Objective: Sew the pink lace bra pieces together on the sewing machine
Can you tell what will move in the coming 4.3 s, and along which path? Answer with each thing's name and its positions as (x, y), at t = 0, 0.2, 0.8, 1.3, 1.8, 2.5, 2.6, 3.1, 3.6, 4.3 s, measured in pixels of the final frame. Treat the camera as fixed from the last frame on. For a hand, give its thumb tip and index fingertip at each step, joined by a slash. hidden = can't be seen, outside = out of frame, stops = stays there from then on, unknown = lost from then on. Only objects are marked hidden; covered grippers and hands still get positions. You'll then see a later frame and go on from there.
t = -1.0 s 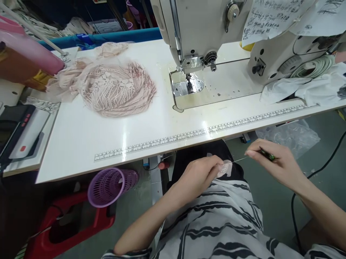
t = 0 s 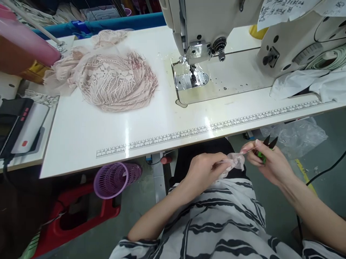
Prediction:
small pink lace bra piece: (235, 161) (234, 162) (236, 162) (245, 164) (244, 162) (242, 154) (244, 157) (241, 162) (242, 163) (238, 161)
green and black thread snips: (265, 149) (263, 145) (302, 146) (266, 149) (283, 145) (280, 155) (273, 150) (268, 150) (270, 152) (260, 148)
left hand: (228, 163)/(228, 168) (233, 165)/(233, 170) (224, 166)/(225, 171) (235, 166)/(246, 162) (236, 160)/(248, 161) (240, 153)/(247, 152) (239, 154)/(246, 155) (234, 174)/(229, 171) (241, 176)/(245, 167) (238, 166)/(237, 166)
right hand: (255, 142)/(246, 152) (250, 140)/(261, 160) (272, 142)/(285, 158) (248, 151)/(263, 159) (259, 145)/(280, 154) (260, 156)/(274, 162) (258, 152)/(269, 157) (257, 147)/(262, 162) (256, 155)/(262, 166) (246, 147)/(250, 160)

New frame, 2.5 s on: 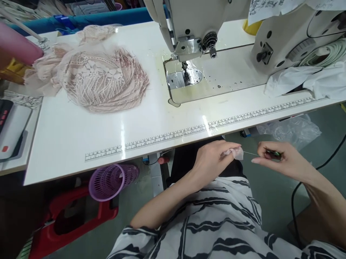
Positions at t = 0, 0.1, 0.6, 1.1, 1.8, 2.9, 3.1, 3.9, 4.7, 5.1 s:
small pink lace bra piece: (236, 153) (238, 156) (235, 161) (236, 163) (233, 160) (203, 168) (202, 167) (203, 169) stops
green and black thread snips: (274, 154) (267, 149) (262, 149) (263, 151) (254, 147) (220, 171) stops
left hand: (234, 153)/(242, 152) (233, 154)/(240, 155) (229, 174)/(223, 171) (235, 176)/(239, 167) (232, 166)/(231, 166) (202, 176)/(201, 182) (200, 178)/(202, 181) (202, 178)/(204, 178) (204, 177)/(205, 177) (205, 176)/(206, 179)
right hand: (254, 155)/(268, 160) (253, 151)/(263, 156) (251, 147)/(256, 162) (250, 155)/(255, 166) (240, 147)/(244, 159) (217, 172)/(208, 159) (217, 172)/(209, 161) (219, 174)/(212, 164) stops

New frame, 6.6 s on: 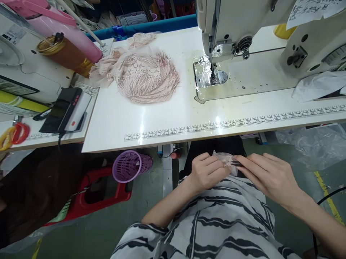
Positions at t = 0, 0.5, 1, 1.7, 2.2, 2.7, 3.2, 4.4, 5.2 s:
small pink lace bra piece: (227, 162) (227, 162) (227, 163) (228, 162) (228, 162) (228, 163) (234, 165) (242, 172) (242, 175)
green and black thread snips: (238, 164) (238, 165) (237, 165) (241, 164) (240, 165) (238, 165) (256, 165) (279, 167) (281, 164)
right hand: (243, 167)/(238, 159) (243, 167)/(239, 160) (242, 167)/(238, 161) (244, 168)/(238, 158) (244, 168)/(238, 160) (243, 168)/(238, 162) (249, 169)/(244, 157) (261, 174)/(278, 176) (266, 169)/(288, 169)

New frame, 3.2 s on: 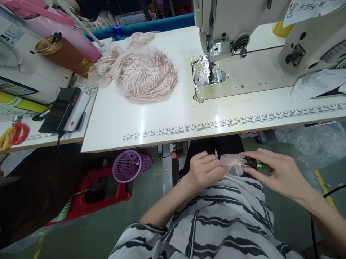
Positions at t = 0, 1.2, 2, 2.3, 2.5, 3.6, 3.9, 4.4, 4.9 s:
small pink lace bra piece: (232, 163) (240, 171) (240, 173) (203, 153) (209, 154) (225, 158) (224, 159) (227, 161) (237, 165)
green and black thread snips: (254, 163) (277, 165) (280, 162) (309, 154) (328, 149) outside outside hidden hidden
left hand: (230, 166)/(224, 172) (231, 167)/(228, 171) (224, 164)/(222, 169) (206, 152)/(202, 159) (208, 153)/(206, 159) (224, 157)/(214, 162) (224, 160)/(215, 163) (227, 161)/(220, 164) (238, 160)/(231, 170)
right hand: (248, 168)/(242, 155) (259, 173)/(276, 174) (264, 167)/(287, 167) unknown

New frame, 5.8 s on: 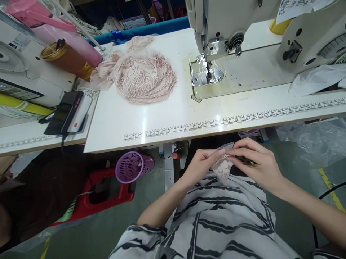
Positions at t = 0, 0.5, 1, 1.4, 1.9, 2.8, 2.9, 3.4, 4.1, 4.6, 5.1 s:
small pink lace bra piece: (223, 163) (226, 160) (225, 159) (224, 155) (228, 157) (219, 152) (221, 152) (221, 150) (224, 154) stops
green and black thread snips: (249, 161) (255, 152) (259, 148) (256, 155) (250, 148) (258, 136) (257, 137) (250, 151) (253, 147) (254, 149) (250, 149)
left hand: (226, 152)/(218, 168) (234, 160)/(231, 165) (229, 161)/(225, 170) (227, 155)/(226, 159) (225, 153)/(223, 156) (225, 154)/(221, 160) (229, 156)/(225, 159) (225, 153)/(223, 155) (226, 157)/(222, 160) (230, 154)/(226, 159) (221, 151)/(218, 160)
right hand: (234, 160)/(226, 156) (239, 149)/(239, 152) (246, 147)/(247, 150) (242, 158)/(239, 157) (239, 141)/(239, 150) (244, 134)/(246, 142) (243, 134)/(244, 142) (235, 151)/(239, 156) (237, 150)/(251, 156) (236, 153)/(251, 156) (235, 152)/(253, 156)

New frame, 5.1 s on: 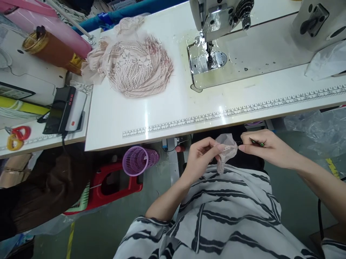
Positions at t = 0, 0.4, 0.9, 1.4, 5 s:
small pink lace bra piece: (227, 149) (228, 151) (226, 149) (225, 151) (226, 164)
left hand: (225, 146)/(222, 155) (239, 156)/(234, 156) (233, 151)/(229, 153) (222, 143)/(226, 156) (227, 161)/(222, 170)

